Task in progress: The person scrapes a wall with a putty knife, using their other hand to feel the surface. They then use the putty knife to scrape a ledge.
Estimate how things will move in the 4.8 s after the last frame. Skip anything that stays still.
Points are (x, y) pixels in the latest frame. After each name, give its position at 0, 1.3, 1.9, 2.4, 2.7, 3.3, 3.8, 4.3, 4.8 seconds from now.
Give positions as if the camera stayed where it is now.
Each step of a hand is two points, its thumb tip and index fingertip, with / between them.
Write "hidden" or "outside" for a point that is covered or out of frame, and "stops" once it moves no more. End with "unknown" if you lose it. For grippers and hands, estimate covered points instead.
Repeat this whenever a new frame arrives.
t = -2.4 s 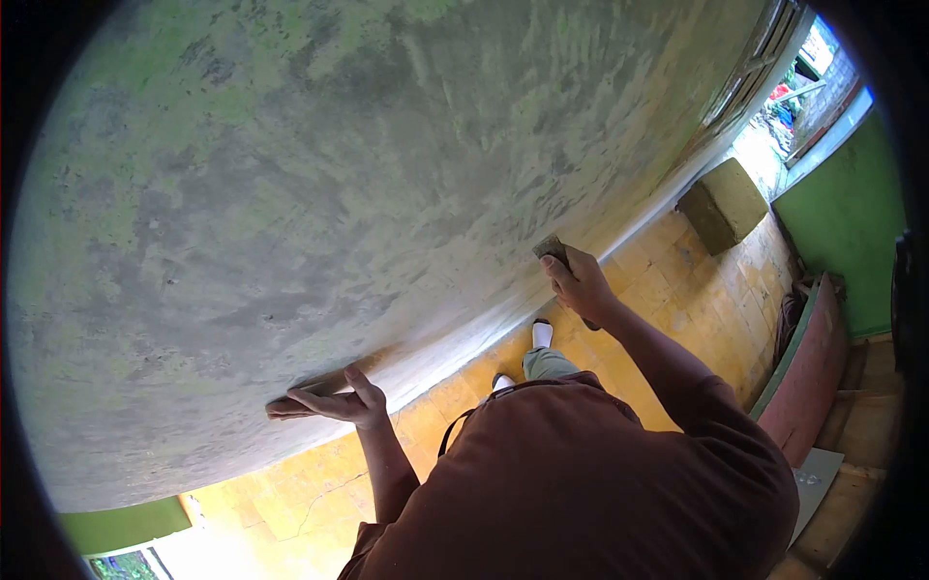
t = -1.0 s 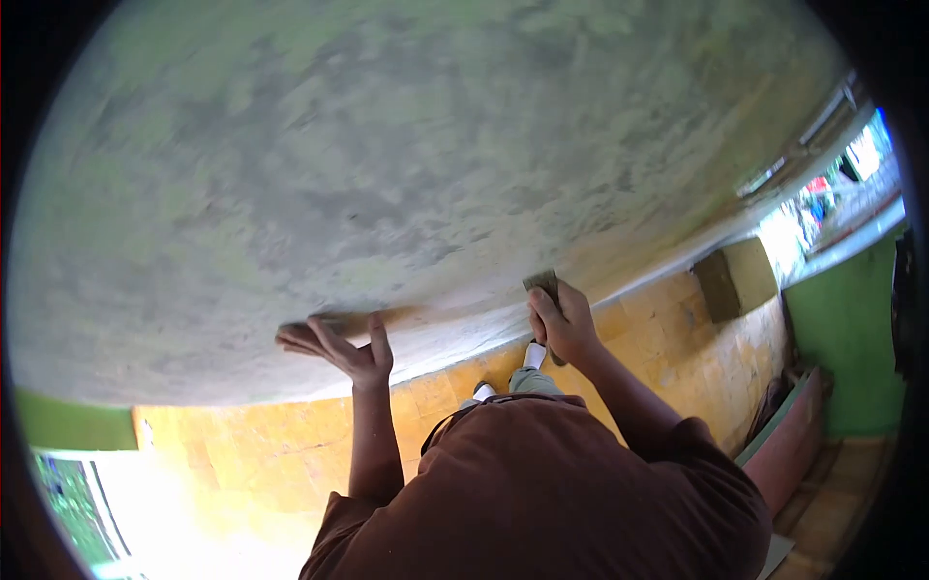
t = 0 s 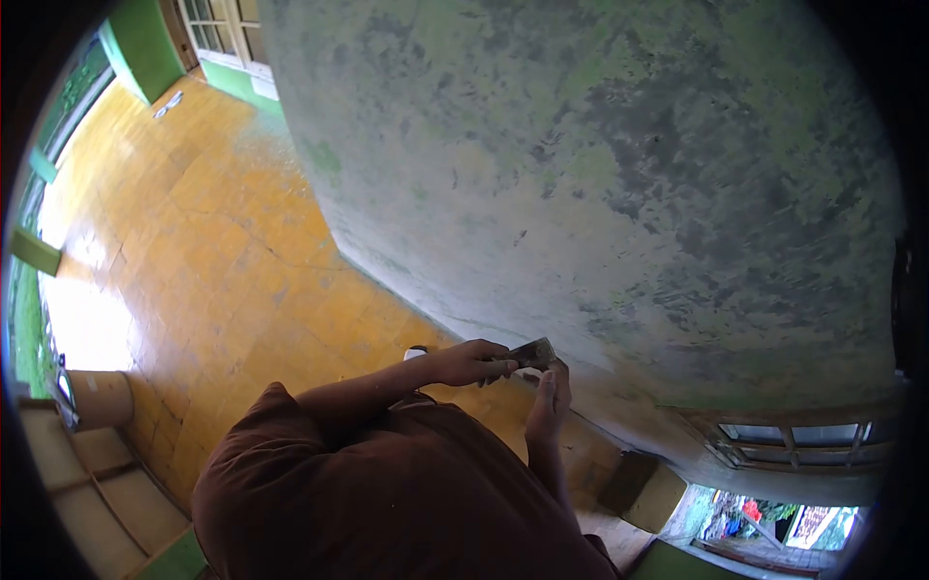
metal putty knife: (520, 357) (238, 202) (262, 177) (276, 157) (268, 160) (279, 139) (285, 128) (278, 135) (279, 139)
left hand: (516, 366)/(505, 378) (238, 202)/(242, 226) (264, 175)/(265, 197) (278, 150)/(279, 177) (269, 155)/(267, 178) (281, 136)/(275, 158) (282, 128)/(279, 149) (279, 131)/(275, 154) (281, 135)/(276, 159)
right hand: (549, 371)/(537, 359) (419, 104)/(435, 96) (353, 52)/(365, 33) (352, 54)/(366, 37) (332, 46)/(348, 29) (299, 41)/(311, 28) (298, 39)/(312, 21) (303, 45)/(315, 23) (306, 48)/(317, 32)

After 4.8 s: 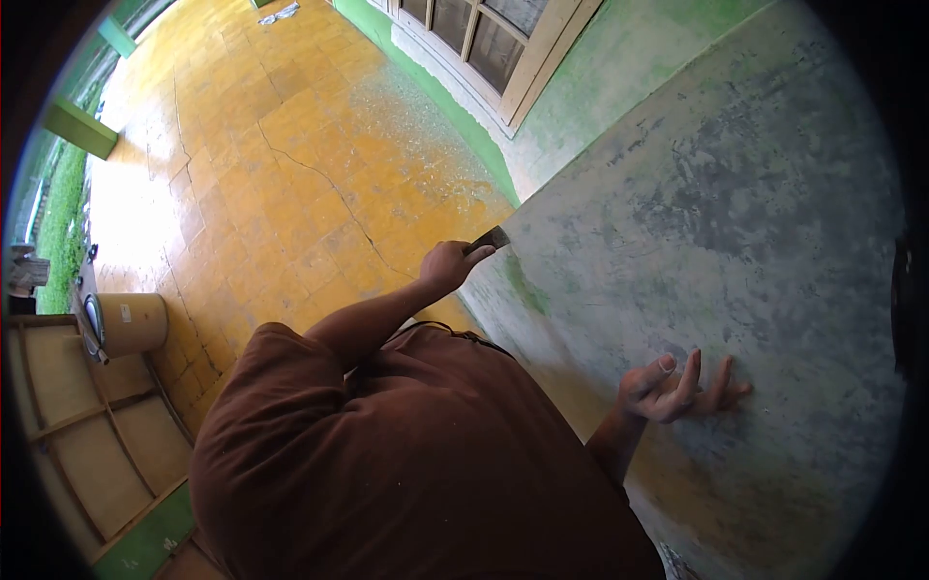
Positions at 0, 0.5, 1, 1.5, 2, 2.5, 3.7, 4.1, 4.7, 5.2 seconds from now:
metal putty knife: (482, 245) (481, 244) (487, 237) (473, 239) (465, 245) (463, 265) (439, 269) (477, 215) (490, 202) (491, 191)
left hand: (491, 250)/(467, 266) (493, 247)/(470, 262) (500, 239)/(473, 254) (484, 247)/(457, 261) (478, 249)/(451, 263) (476, 269)/(449, 280) (447, 263)/(431, 294) (481, 208)/(461, 237) (494, 206)/(464, 211) (497, 199)/(469, 198)
right hand: (670, 362)/(695, 348) (661, 360)/(676, 345) (661, 362)/(669, 345) (658, 365)/(664, 347) (656, 362)/(663, 347) (656, 362)/(662, 346) (655, 377)/(658, 357) (664, 327)/(696, 302) unknown

